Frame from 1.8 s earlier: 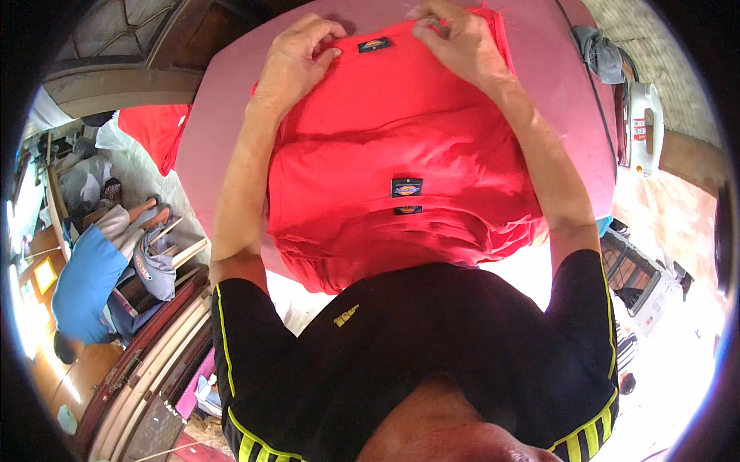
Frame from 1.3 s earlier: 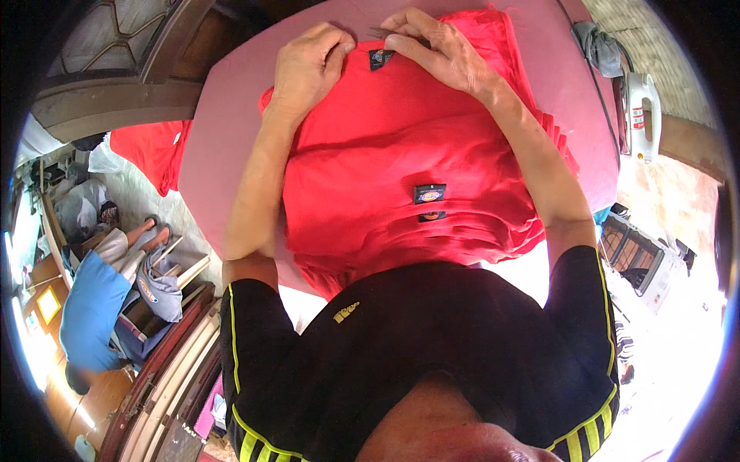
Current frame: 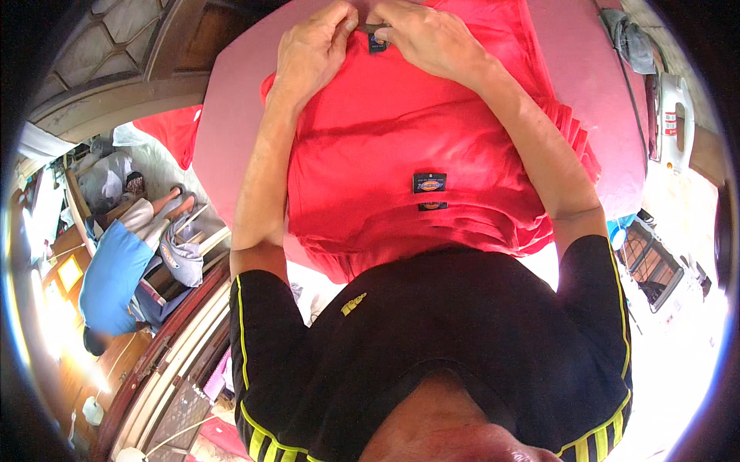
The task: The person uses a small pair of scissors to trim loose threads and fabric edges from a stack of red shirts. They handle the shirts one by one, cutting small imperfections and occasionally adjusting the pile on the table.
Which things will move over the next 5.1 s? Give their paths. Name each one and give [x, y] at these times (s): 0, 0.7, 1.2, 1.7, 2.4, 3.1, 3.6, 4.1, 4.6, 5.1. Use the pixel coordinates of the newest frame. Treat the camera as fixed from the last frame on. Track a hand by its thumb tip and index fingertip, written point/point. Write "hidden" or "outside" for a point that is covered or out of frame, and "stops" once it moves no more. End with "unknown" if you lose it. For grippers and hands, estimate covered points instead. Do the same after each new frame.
small metal thread scissors: [373, 28] outside [543, 3] outside [602, 95] [551, 159] [537, 179] [523, 175] [519, 168] [556, 180]
red T-shirt with black label: [399, 72] [416, 65] [445, 56] [408, 77] [458, 122] [464, 150] [461, 141] [458, 144] stops
left hand: [345, 23]/[349, 20] [401, 18]/[396, 9] [422, 18]/[406, 8] [440, 38]/[426, 15] [317, 148]/[307, 124] [513, 183]/[523, 159] [511, 155]/[508, 149] [505, 153]/[503, 155] [511, 160]/[513, 160] [416, 273]/[417, 269]
right hand: [382, 32]/[385, 19] outside outside outside [579, 108]/[571, 104] [531, 169]/[526, 146] [526, 184]/[536, 144] [522, 184]/[532, 171] [522, 176]/[528, 164] [538, 182]/[537, 157]

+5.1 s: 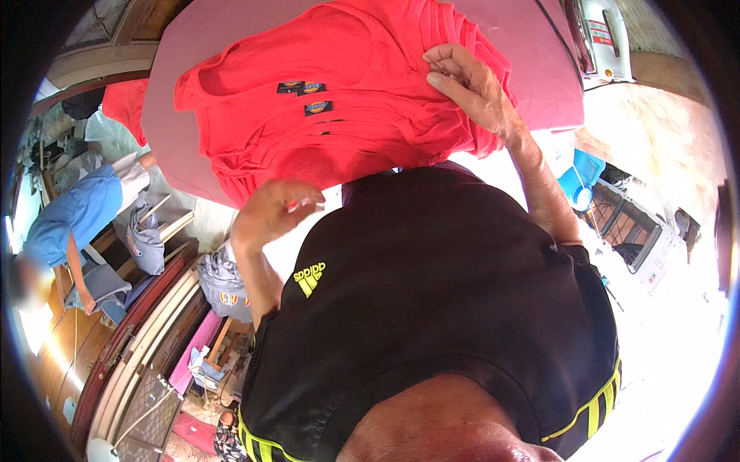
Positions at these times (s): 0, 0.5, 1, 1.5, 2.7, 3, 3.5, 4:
small metal thread scissors: [451, 75] [440, 73] [414, 72] [394, 69] [417, 60] [404, 65] [408, 62] [399, 65]
red T-shirt with black label: [338, 58] [334, 60] [330, 60] [327, 61] stops
left hand: [316, 190]/[317, 186] [395, 77]/[380, 65] [374, 64]/[373, 65] [373, 62]/[373, 63] [378, 72]/[381, 54] [364, 64]/[364, 60] [367, 70]/[370, 54] [346, 64]/[347, 61]
right hand: [428, 77]/[426, 58] [429, 78]/[430, 62] [415, 80]/[410, 62] [396, 76]/[402, 63] [416, 65]/[408, 53] [405, 72]/[405, 58] stops

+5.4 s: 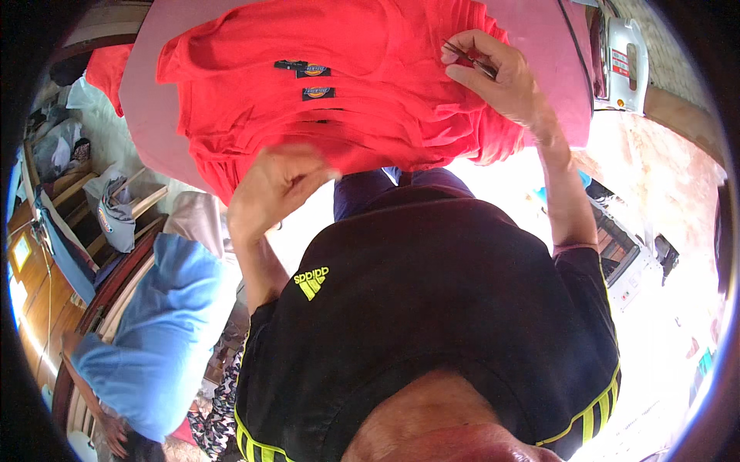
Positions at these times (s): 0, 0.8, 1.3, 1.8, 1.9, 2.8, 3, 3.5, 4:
small metal thread scissors: [472, 60] [433, 62] [418, 57] [423, 66] [423, 64] [420, 23] [425, 17] [413, 26] [411, 23]
left hand: [331, 171]/[330, 167] [383, 63]/[386, 57] [378, 62]/[374, 54] [379, 52]/[380, 43] [378, 51]/[381, 41] [381, 34]/[388, 22] [381, 33]/[386, 25] [388, 37]/[394, 29] [381, 38]/[387, 21]
right hand: [447, 70]/[445, 48] [431, 68]/[430, 45] [421, 64]/[421, 49] [401, 75]/[404, 48] [398, 72]/[400, 43] [393, 23]/[393, 17] [399, 18]/[394, 13] [409, 35]/[407, 23] [408, 30]/[404, 20]

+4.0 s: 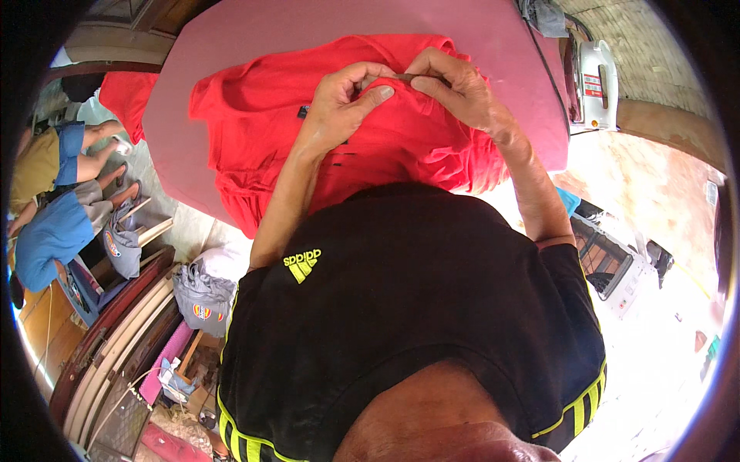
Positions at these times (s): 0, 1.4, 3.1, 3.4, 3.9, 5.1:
small metal thread scissors: [414, 79] [433, 92] [439, 126] [427, 117] [414, 118] [412, 118]
red T-shirt with black label: [345, 77] [349, 84] [351, 94] [349, 95] [346, 98] [344, 101]
left hand: [390, 91]/[394, 76] [375, 119]/[380, 100] [402, 131]/[400, 124] [387, 119]/[383, 117] [393, 130]/[388, 123] [398, 133]/[389, 128]
right hand: [411, 85]/[408, 75] [425, 102]/[411, 92] [430, 126]/[427, 116] [427, 128]/[423, 108] [433, 123]/[418, 111] [432, 124]/[417, 114]

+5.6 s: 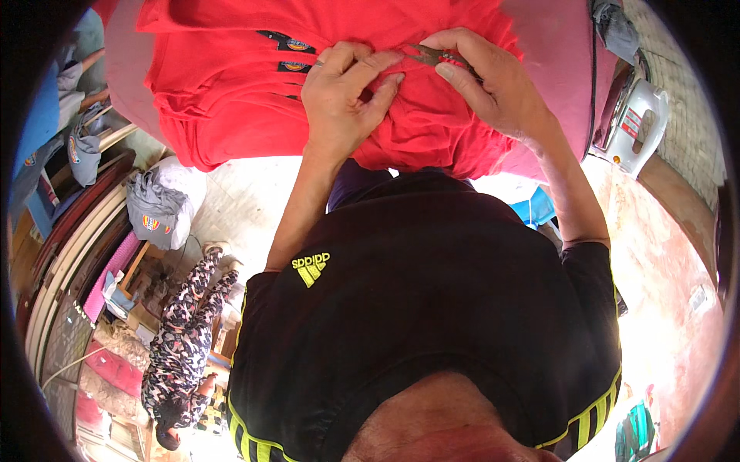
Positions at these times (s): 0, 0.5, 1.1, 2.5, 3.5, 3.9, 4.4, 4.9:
small metal thread scissors: [435, 57] [442, 54] [421, 41] [428, 27] [485, 59] [481, 66] [478, 82] [476, 89]
red T-shirt with black label: [327, 18] [334, 10] outside outside [359, 6] [360, 9] [364, 8] [364, 14]
left hand: [394, 76]/[392, 61] [393, 86]/[389, 63] [382, 36]/outside [393, 32]/[401, 22] [367, 42]/[394, 10] [414, 53]/[436, 22] [425, 60]/[434, 42] [415, 62]/[416, 61]
right hand: [439, 72]/[425, 47] [427, 62]/[422, 36] [403, 41]/[407, 13] [436, 32]/[430, 24] [450, 53]/[462, 28] [439, 64]/[446, 42] [440, 65]/[453, 45] [435, 82]/[443, 58]

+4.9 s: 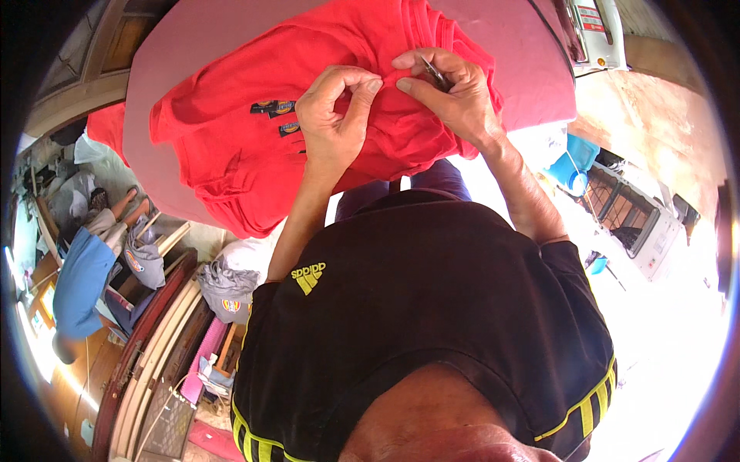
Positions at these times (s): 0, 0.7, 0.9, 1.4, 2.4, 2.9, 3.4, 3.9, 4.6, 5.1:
small metal thread scissors: [435, 74] [402, 87] [401, 86] [407, 68] [422, 47] [414, 47] [416, 47] [407, 55] [413, 54] [407, 45]
red T-shirt with black label: [316, 66] [313, 72] [311, 74] [309, 67] [301, 63] [301, 59] [300, 57] [299, 59] [305, 58] [306, 55]
left hand: [374, 81]/[374, 80] [367, 90]/[366, 92] [370, 88]/[368, 90] [383, 93]/[363, 70] [383, 79]/[369, 79] [388, 69]/[378, 59] [384, 69]/[378, 59] [384, 69]/[379, 58] [382, 75]/[378, 64] [380, 70]/[374, 59]
right hand: [401, 87]/[394, 65] [408, 95]/[394, 78] [406, 93]/[397, 80] [410, 77]/[391, 65] [397, 67]/[395, 55] [389, 61]/[387, 56] [414, 52]/[405, 45] [407, 61]/[402, 55] [418, 60]/[404, 45] [404, 55]/[381, 40]

